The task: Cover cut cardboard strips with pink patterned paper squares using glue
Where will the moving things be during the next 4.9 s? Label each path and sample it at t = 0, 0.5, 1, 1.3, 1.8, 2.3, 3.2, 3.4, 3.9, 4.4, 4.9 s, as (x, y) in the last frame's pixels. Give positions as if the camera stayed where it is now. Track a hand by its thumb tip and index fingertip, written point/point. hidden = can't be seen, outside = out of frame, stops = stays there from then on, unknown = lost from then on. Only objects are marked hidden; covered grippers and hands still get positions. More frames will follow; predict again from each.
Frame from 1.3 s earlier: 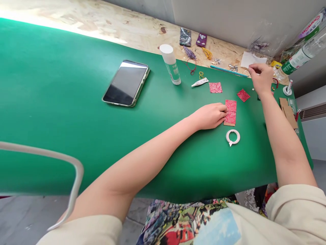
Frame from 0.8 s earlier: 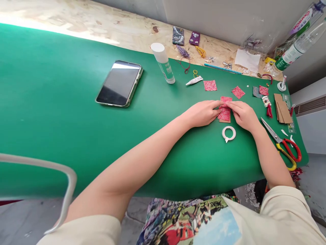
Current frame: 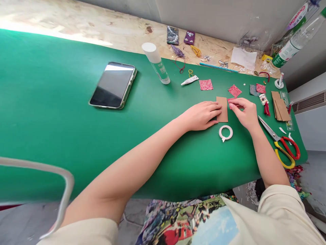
brown cardboard strip: (223, 110) (222, 105) (218, 97) (214, 94) (209, 94) (218, 94) (211, 99) (213, 99) stops
scissors with red and yellow handles: (280, 142) (280, 142) (280, 142) (280, 142) (278, 142) (265, 149) (243, 142) (241, 141) (236, 138) stops
left hand: (217, 122)/(222, 113) (215, 117)/(222, 107) (227, 111)/(219, 109) (225, 110)/(219, 106) (221, 106)/(217, 101) (235, 104)/(230, 101) (223, 102)/(219, 100) (225, 102)/(219, 100) (230, 103)/(222, 102) (233, 103)/(222, 103) (233, 105)/(223, 100)
right hand: (230, 105)/(227, 104) (222, 109)/(227, 100) (231, 103)/(232, 93) (286, 140)/(284, 134) (280, 154)/(284, 149) (254, 171)/(247, 147) (256, 158)/(224, 145) (249, 155)/(221, 145) (236, 162)/(219, 142) (233, 158)/(219, 141) (237, 169)/(220, 141)

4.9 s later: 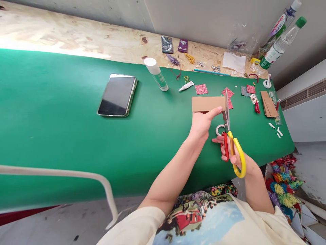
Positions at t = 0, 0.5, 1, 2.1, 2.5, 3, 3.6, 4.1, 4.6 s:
left hand: (225, 107)/(217, 102) (227, 109)/(220, 108) (228, 110)/(219, 108) (225, 114)/(220, 111) (225, 114)/(220, 110) (225, 114)/(220, 112) (225, 114)/(221, 114) stops
right hand: (231, 158)/(216, 138) (232, 168)/(215, 140) (233, 166)/(214, 141) unknown

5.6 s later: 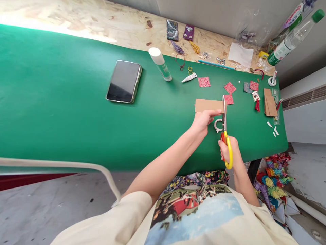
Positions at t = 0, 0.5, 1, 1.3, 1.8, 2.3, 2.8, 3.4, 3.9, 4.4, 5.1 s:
brown cardboard strip: (210, 105) (208, 106) (209, 108) (210, 109) (211, 110) (214, 113) (212, 110) (221, 108) (214, 103) (212, 104) (209, 103)
scissors with red and yellow handles: (225, 133) (225, 132) (225, 132) (226, 131) (226, 133) (227, 132) (230, 130) (234, 131) (231, 133) (227, 135) (226, 134)
left hand: (222, 111)/(218, 109) (218, 104)/(212, 105) (218, 106)/(213, 105) (219, 108)/(213, 106) (220, 109)/(213, 107) (224, 112)/(217, 110) (223, 110)/(218, 107) (224, 105)/(221, 110) (219, 107)/(214, 103) (218, 107)/(215, 104) (215, 106)/(211, 102)

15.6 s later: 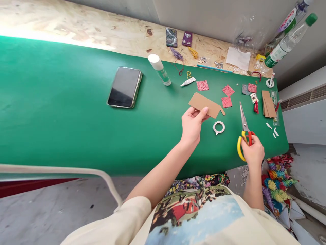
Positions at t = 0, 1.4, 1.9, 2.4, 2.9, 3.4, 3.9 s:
brown cardboard strip: (205, 105) (209, 110) stops
scissors with red and yellow handles: (246, 131) (248, 146) stops
right hand: (240, 136)/(245, 138) (225, 99)/(223, 100) (229, 96)/(228, 97) (227, 97)/(227, 99) (228, 96)/(230, 97) (226, 97)/(228, 98) (228, 102)/(227, 101)

